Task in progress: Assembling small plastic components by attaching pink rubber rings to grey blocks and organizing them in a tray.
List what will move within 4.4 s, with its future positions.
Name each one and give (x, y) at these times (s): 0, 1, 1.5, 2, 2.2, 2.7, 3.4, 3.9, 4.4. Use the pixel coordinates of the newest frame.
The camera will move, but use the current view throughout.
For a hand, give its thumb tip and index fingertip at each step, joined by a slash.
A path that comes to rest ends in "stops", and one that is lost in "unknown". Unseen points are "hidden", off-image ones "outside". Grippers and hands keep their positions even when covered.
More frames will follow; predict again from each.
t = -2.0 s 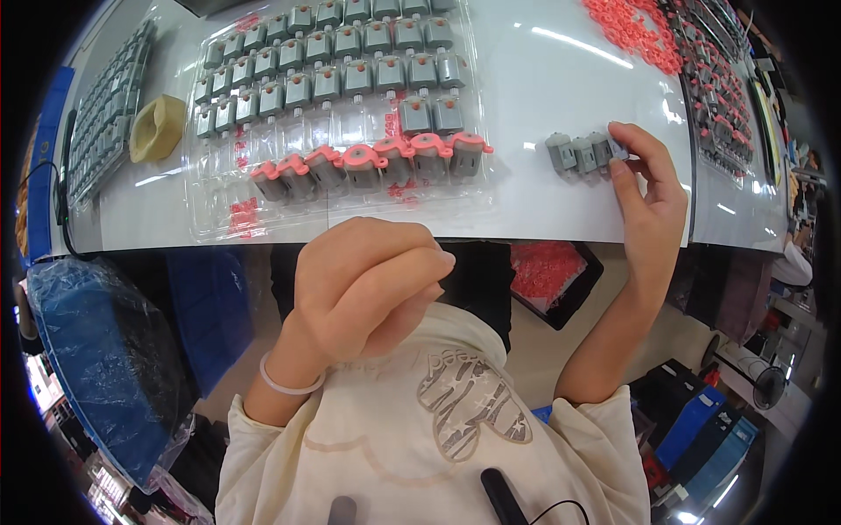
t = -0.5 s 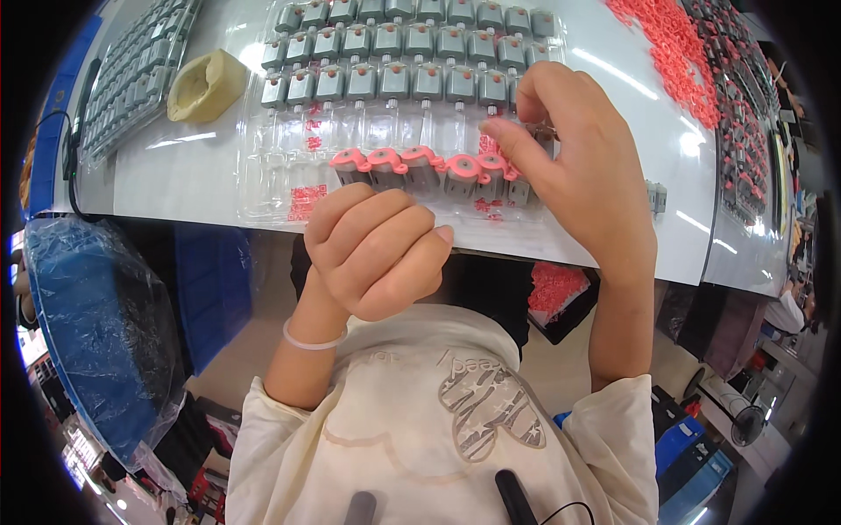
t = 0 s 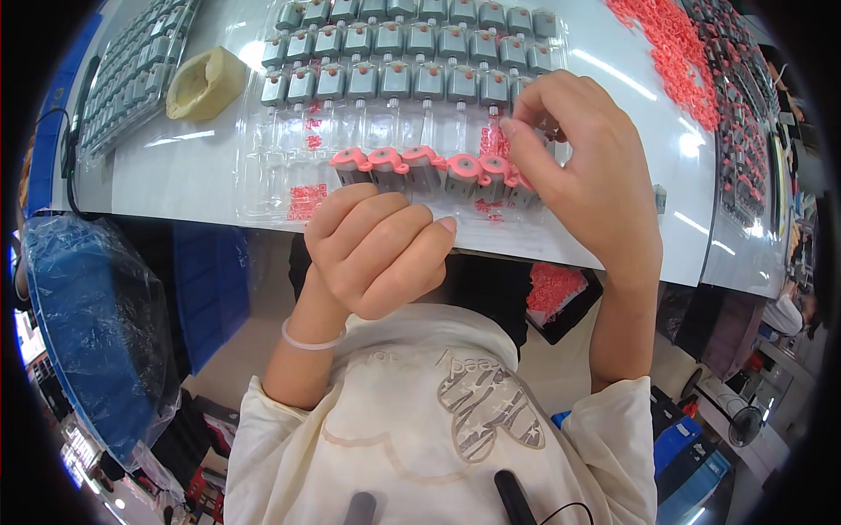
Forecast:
row of grey motor blocks: (658, 199) (658, 199) (658, 199) (658, 199) (658, 199) (658, 199) (658, 199) (658, 199) (630, 189)
pair of grey motor blocks: (545, 131) (531, 145) (526, 135) (525, 134) (528, 127) (588, 120) (674, 192) (671, 199) hidden
right hand: (527, 126)/(536, 121) (548, 168)/(535, 137) (537, 146)/(542, 119) (545, 152)/(535, 118) (551, 144)/(543, 111) (599, 144)/(601, 110) (685, 207)/(686, 185) (672, 215)/(674, 189) (596, 206)/(620, 164)

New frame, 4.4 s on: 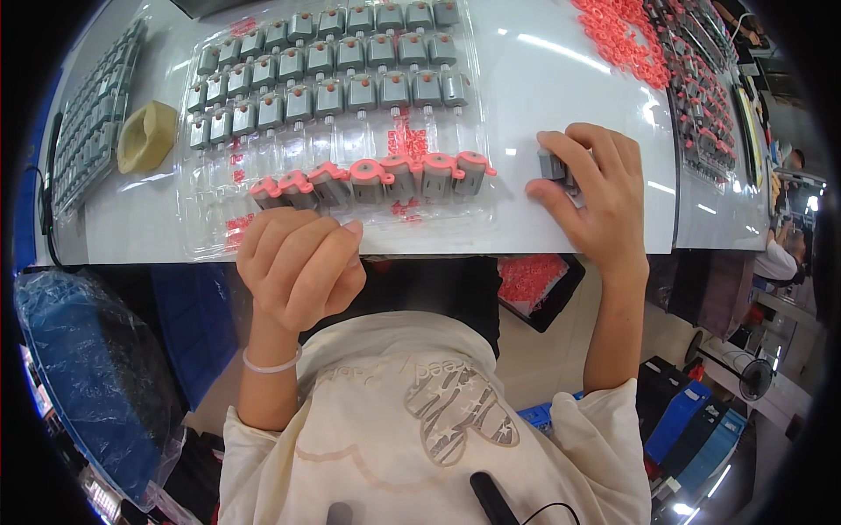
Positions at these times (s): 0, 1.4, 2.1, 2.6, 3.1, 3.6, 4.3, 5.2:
row of grey motor blocks: (557, 164) hidden hidden hidden (582, 178) stops
pair of grey motor blocks: (440, 88) (440, 88) (420, 86) (417, 88) (620, 116) (679, 188) (655, 190) (658, 190)
right hand: (536, 189)/(554, 140) (524, 136)/(515, 87) (395, 103)/(413, 65) (380, 101)/(412, 66) (618, 60)/(605, 68) (669, 171)/(679, 186) (659, 204)/(661, 182) (656, 196)/(660, 176)

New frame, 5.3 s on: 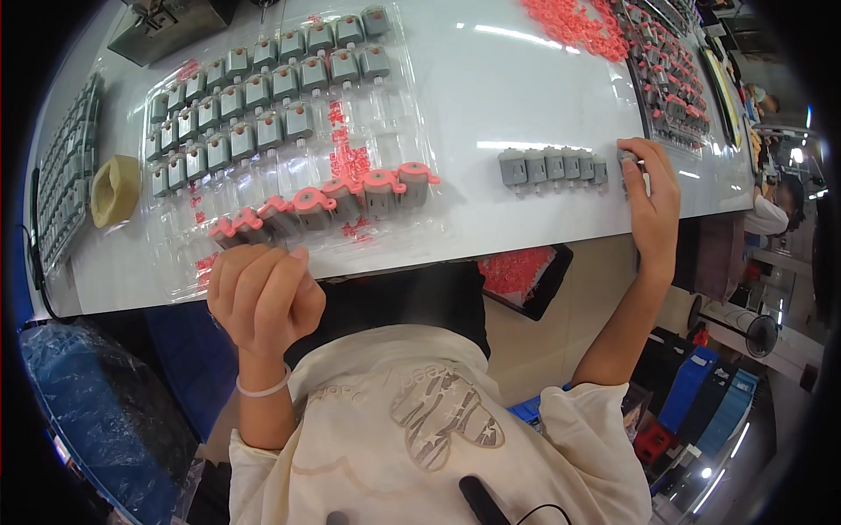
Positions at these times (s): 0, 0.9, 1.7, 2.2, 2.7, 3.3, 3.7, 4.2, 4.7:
pair of grey motor blocks: (593, 167) (593, 167) (592, 166) (585, 163) (577, 159) (577, 161) (588, 167) stops
right hand: (627, 165)/(624, 147) (620, 153)/(615, 145) (607, 177)/(618, 140) (570, 183)/(590, 143) (545, 179)/(574, 141) (547, 178)/(583, 151) (582, 183)/(605, 147) (574, 185)/(598, 152) (566, 192)/(596, 146)

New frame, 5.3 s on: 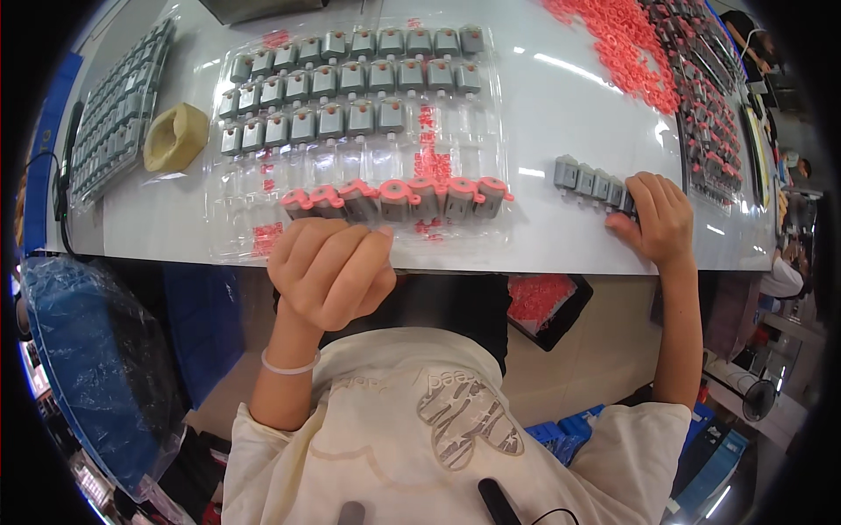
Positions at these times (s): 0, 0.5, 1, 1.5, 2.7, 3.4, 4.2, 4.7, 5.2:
pair of grey motor blocks: (376, 117) (376, 117) (372, 118) (360, 134) (691, 238) (676, 217) (665, 212) hidden hidden
left hand: (366, 240)/(382, 230) (365, 250)/(382, 247) (370, 255)/(382, 253) (376, 251)/(382, 248) (374, 252)/(385, 241) (366, 250)/(375, 239) (368, 254)/(374, 244) (373, 259)/(385, 253) (383, 262)/(386, 256)
right hand: (606, 221)/(632, 180) (555, 110)/(553, 70) (382, 128)/(354, 103) (359, 150)/(353, 120) (684, 229)/(686, 214) (677, 213)/(681, 202) (664, 207)/(666, 194) (502, 164)/(476, 131) (306, 143)/(281, 107)

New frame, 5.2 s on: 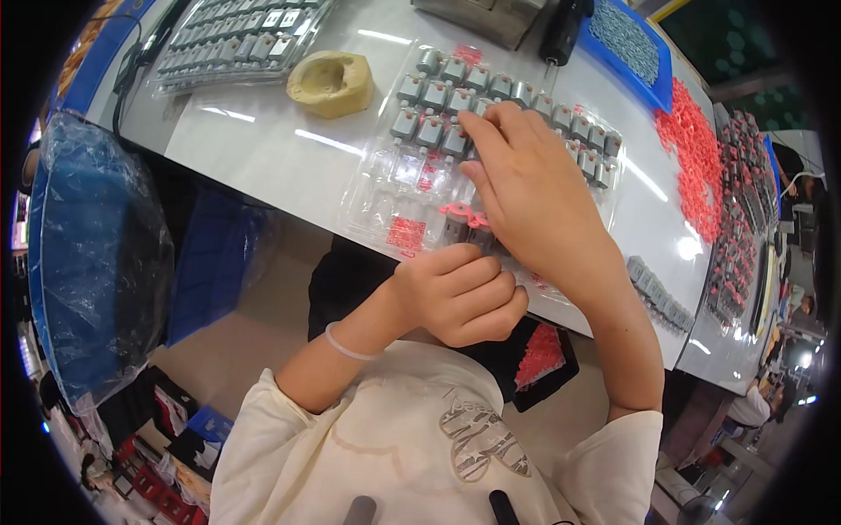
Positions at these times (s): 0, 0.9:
pair of grey motor blocks: (486, 149) (471, 139)
right hand: (482, 165)/(473, 123) (445, 151)/(474, 120)

